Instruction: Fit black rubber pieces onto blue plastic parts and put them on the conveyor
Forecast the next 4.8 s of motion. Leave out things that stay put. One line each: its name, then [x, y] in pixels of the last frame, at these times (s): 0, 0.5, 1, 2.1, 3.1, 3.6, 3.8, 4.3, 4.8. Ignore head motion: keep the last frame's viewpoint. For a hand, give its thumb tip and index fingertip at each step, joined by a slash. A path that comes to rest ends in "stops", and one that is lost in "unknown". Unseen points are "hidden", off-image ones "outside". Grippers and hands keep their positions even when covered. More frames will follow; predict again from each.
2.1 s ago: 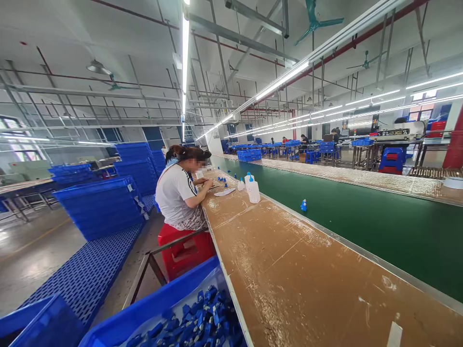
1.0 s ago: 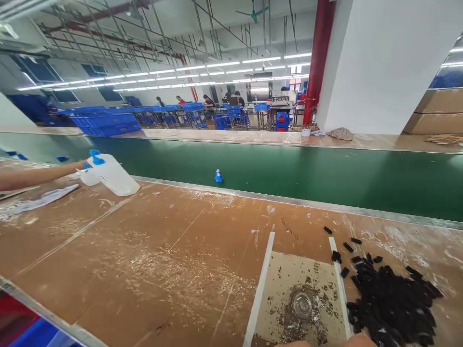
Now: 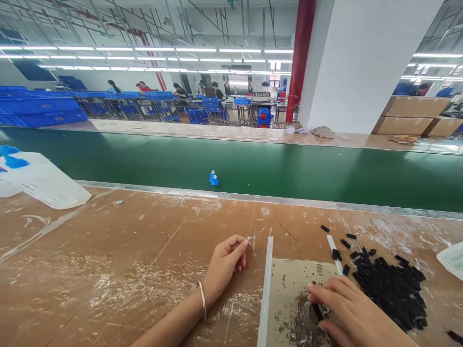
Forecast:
blue plastic part with white tip: [214, 180] [214, 180] [229, 179] [246, 209] outside outside outside [290, 306] [214, 231]
blue plastic part with white tip: [212, 176] [212, 176] [227, 176] hidden [233, 248] stops
black rubber piece: [317, 310] [317, 313] hidden [362, 272] hidden hidden hidden [282, 311] hidden
left hand: [249, 241]/[247, 251] [250, 243]/[249, 253] [233, 182]/[227, 178] [248, 211]/[247, 212] outside/[305, 324] outside/[300, 328] outside/[296, 330] [283, 289]/[289, 286] [223, 229]/[221, 223]

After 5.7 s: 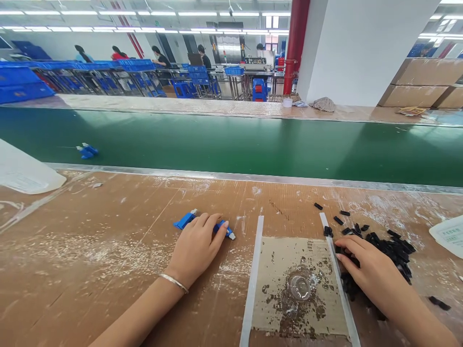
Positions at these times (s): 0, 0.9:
blue plastic part with white tip: [225, 230] [236, 242]
black rubber piece: [340, 251] [312, 287]
left hand: [224, 223]/[222, 221] [232, 237]/[245, 230]
right hand: [342, 248]/[333, 246] [320, 291]/[303, 282]

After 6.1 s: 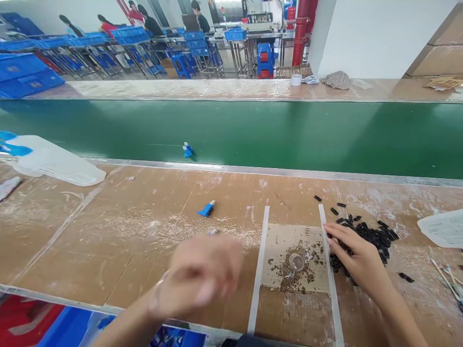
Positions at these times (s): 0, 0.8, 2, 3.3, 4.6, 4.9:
blue plastic part with white tip: [187, 151] [187, 151] [225, 153] [290, 293] [228, 234] [230, 229]
blue plastic part with white tip: [186, 147] [186, 147] [223, 152] [250, 258] stops
black rubber piece: [329, 235] [301, 265] [326, 273] hidden hidden hidden
left hand: [222, 234]/[222, 248] [244, 211]/[242, 224] [228, 158]/[228, 154] [289, 296]/[290, 269] [229, 237]/[233, 222] [229, 233]/[233, 221]
right hand: [332, 240]/[322, 231] [307, 273]/[300, 251] [336, 282]/[329, 261] [305, 309]/[294, 293] [337, 241]/[338, 236] [338, 240]/[336, 242]

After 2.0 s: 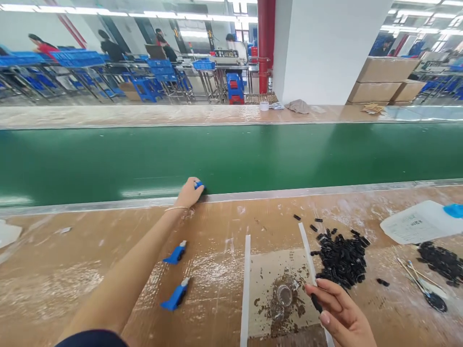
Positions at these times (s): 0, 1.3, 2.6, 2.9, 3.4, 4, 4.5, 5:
blue plastic part with white tip: [198, 185] outside [205, 282] [208, 274] [198, 283] stops
blue plastic part with white tip: [196, 183] [235, 305] [235, 305] [235, 305] [239, 304] [234, 304] [241, 309] [246, 312]
black rubber piece: hidden hidden hidden hidden hidden hidden [319, 275] [292, 297]
left hand: [203, 188]/[202, 183] outside/[280, 310] [207, 285]/[212, 264] [207, 279]/[212, 262] [238, 319]/[242, 296] [231, 315]/[238, 296] [243, 316]/[245, 294] [248, 313]/[247, 307]
right hand: [326, 312]/[317, 286] outside/[286, 343] [322, 260]/[323, 253] [322, 259]/[321, 260] [326, 266]/[318, 261] [323, 270]/[316, 266] [319, 281]/[314, 268] [296, 306]/[284, 288]

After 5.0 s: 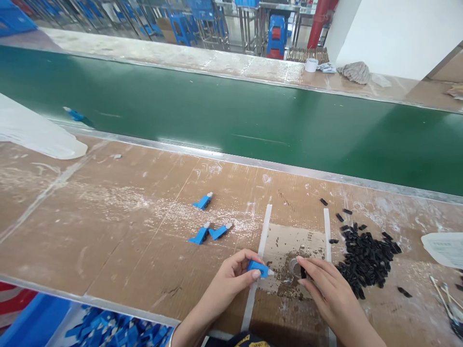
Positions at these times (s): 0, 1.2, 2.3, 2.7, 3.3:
blue plastic part with white tip: [258, 269] [285, 285] [277, 278] [264, 273] [225, 242]
black rubber piece: [303, 272] [321, 281] hidden hidden hidden
left hand: [262, 271]/[260, 265] [289, 305]/[283, 269] [288, 290]/[284, 277] [272, 268]/[272, 264] [232, 238]/[229, 233]
right hand: [306, 281]/[297, 262] [329, 290]/[326, 282] [292, 307]/[274, 285] [299, 316]/[289, 268] [335, 275]/[331, 260]

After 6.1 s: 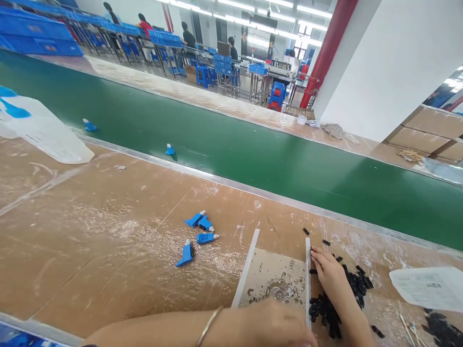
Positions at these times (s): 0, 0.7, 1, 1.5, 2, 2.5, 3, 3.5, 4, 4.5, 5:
blue plastic part with white tip: [170, 150] [170, 150] [170, 150] [170, 150] [170, 150] [170, 150] [170, 150] [170, 150] [256, 180] [278, 301] [278, 297]
black rubber piece: hidden [321, 262] [313, 268] [285, 300] [281, 297] [304, 293] [307, 287] [307, 278] [305, 284] [287, 322] hidden
left hand: outside [274, 248]/[282, 251] [275, 248]/[281, 251] [276, 250]/[283, 253] [277, 250]/[283, 253] [277, 250]/[283, 253] [276, 251]/[282, 253] [228, 179]/[232, 173] [247, 189]/[246, 192] [268, 318]/[284, 320] [271, 308]/[286, 319]
right hand: [314, 255]/[308, 255] [325, 265]/[319, 257] [315, 277]/[315, 259] [289, 310]/[282, 289] [289, 304]/[277, 291] [307, 300]/[304, 283] [310, 291]/[309, 277] [308, 284]/[308, 271] [307, 292]/[307, 279] [291, 335]/[293, 319] [283, 333]/[273, 323]

